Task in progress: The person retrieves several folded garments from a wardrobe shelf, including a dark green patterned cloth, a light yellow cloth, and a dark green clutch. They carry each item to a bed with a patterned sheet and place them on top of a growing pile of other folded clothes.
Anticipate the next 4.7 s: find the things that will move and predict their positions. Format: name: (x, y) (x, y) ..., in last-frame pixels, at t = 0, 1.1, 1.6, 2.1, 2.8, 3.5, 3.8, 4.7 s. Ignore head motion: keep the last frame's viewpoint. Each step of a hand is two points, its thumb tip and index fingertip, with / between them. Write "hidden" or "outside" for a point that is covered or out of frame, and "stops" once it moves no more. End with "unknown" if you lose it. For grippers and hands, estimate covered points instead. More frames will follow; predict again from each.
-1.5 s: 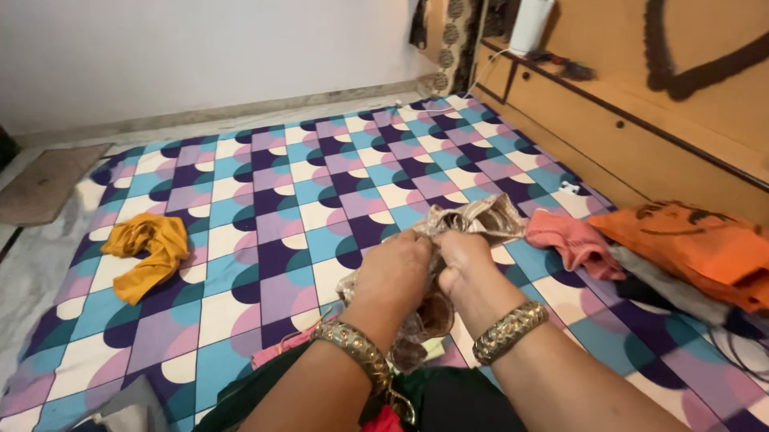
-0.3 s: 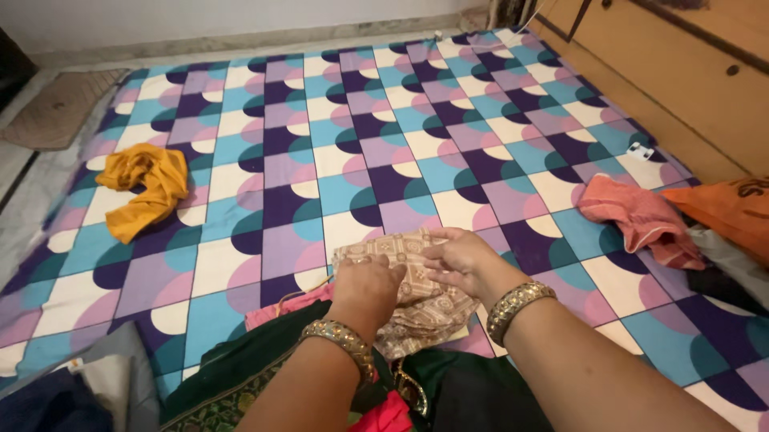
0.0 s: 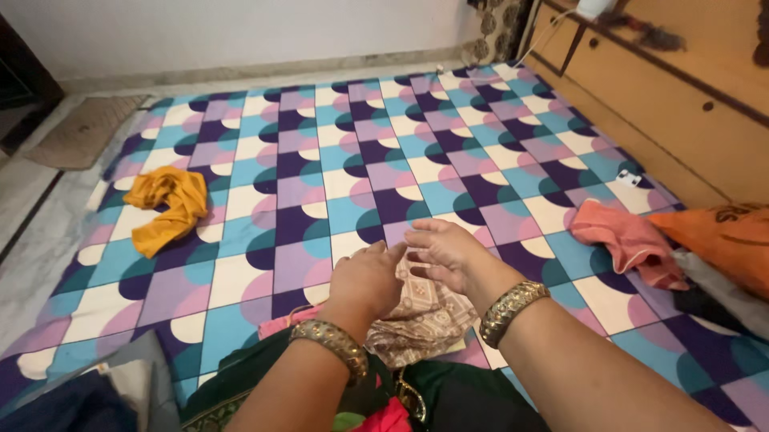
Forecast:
left hand: (399, 281)/(399, 246) (383, 134)/(429, 135) (374, 209)/(537, 214) unknown
right hand: (407, 236)/(411, 226) (614, 71)/(508, 109) unknown

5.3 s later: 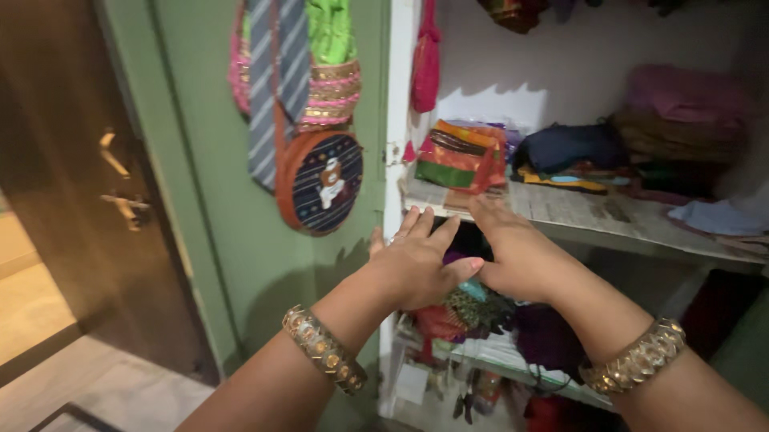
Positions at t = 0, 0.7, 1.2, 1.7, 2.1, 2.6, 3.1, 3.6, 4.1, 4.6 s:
folded orange, green and yellow sari: (460, 156) (460, 156) (460, 156) (460, 156) (459, 159) (463, 162) (466, 162) (469, 143) (477, 116) (502, 115)
left hand: (480, 267)/(451, 216) (458, 191)/(442, 161) (484, 166)/(467, 140) (475, 169)/(455, 138) (457, 184)/(442, 161) (450, 193)/(437, 168) (458, 205)/(441, 167) (454, 171)/(435, 160) (452, 143)/(447, 142) (464, 138)/(464, 131)
right hand: (481, 264)/(473, 197) (457, 204)/(464, 162) (481, 173)/(488, 135) (483, 160)/(490, 135) (471, 169)/(495, 140) (483, 170)/(506, 157) (481, 162)/(485, 155) (477, 143)/(490, 123) (488, 126)/(504, 104) (506, 136)/(527, 115)

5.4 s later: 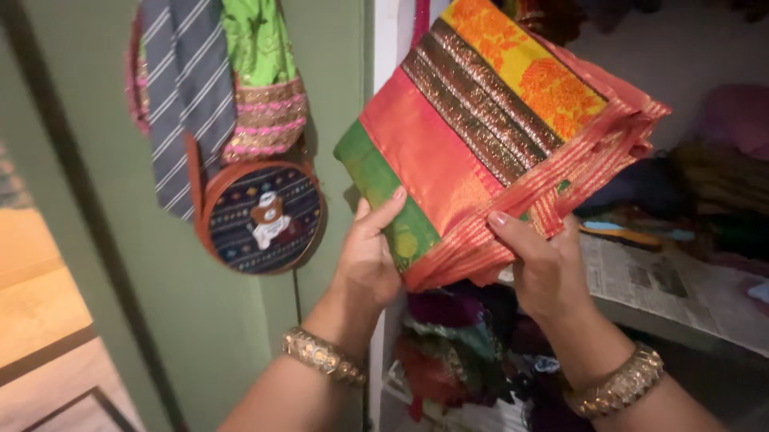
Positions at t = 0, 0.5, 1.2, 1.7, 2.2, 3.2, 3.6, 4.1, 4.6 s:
folded orange, green and yellow sari: (481, 144) (351, 199) outside hidden hidden hidden hidden hidden hidden
left hand: (401, 193)/(402, 171) (250, 273)/(236, 229) outside unknown
right hand: (501, 221)/(494, 212) (436, 271)/(416, 210) outside unknown

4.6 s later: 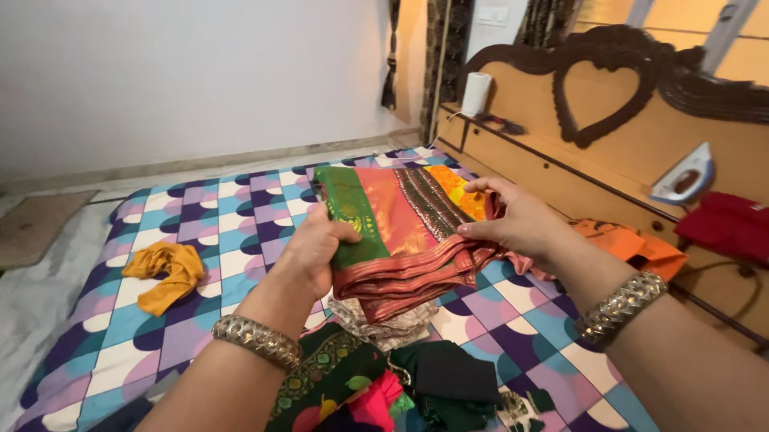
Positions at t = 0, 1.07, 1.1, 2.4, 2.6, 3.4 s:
folded orange, green and yellow sari: (402, 230) (393, 241) (393, 243) (376, 292) stops
left hand: (357, 233)/(357, 204) (366, 256)/(355, 227) (366, 257)/(355, 228) (374, 332)/(366, 313) (380, 323)/(368, 304) (395, 301)/(373, 273)
right hand: (460, 231)/(467, 192) (425, 260)/(427, 237) (424, 262)/(426, 238) (407, 339)/(389, 317) (414, 324)/(396, 306) (430, 299)/(414, 272)

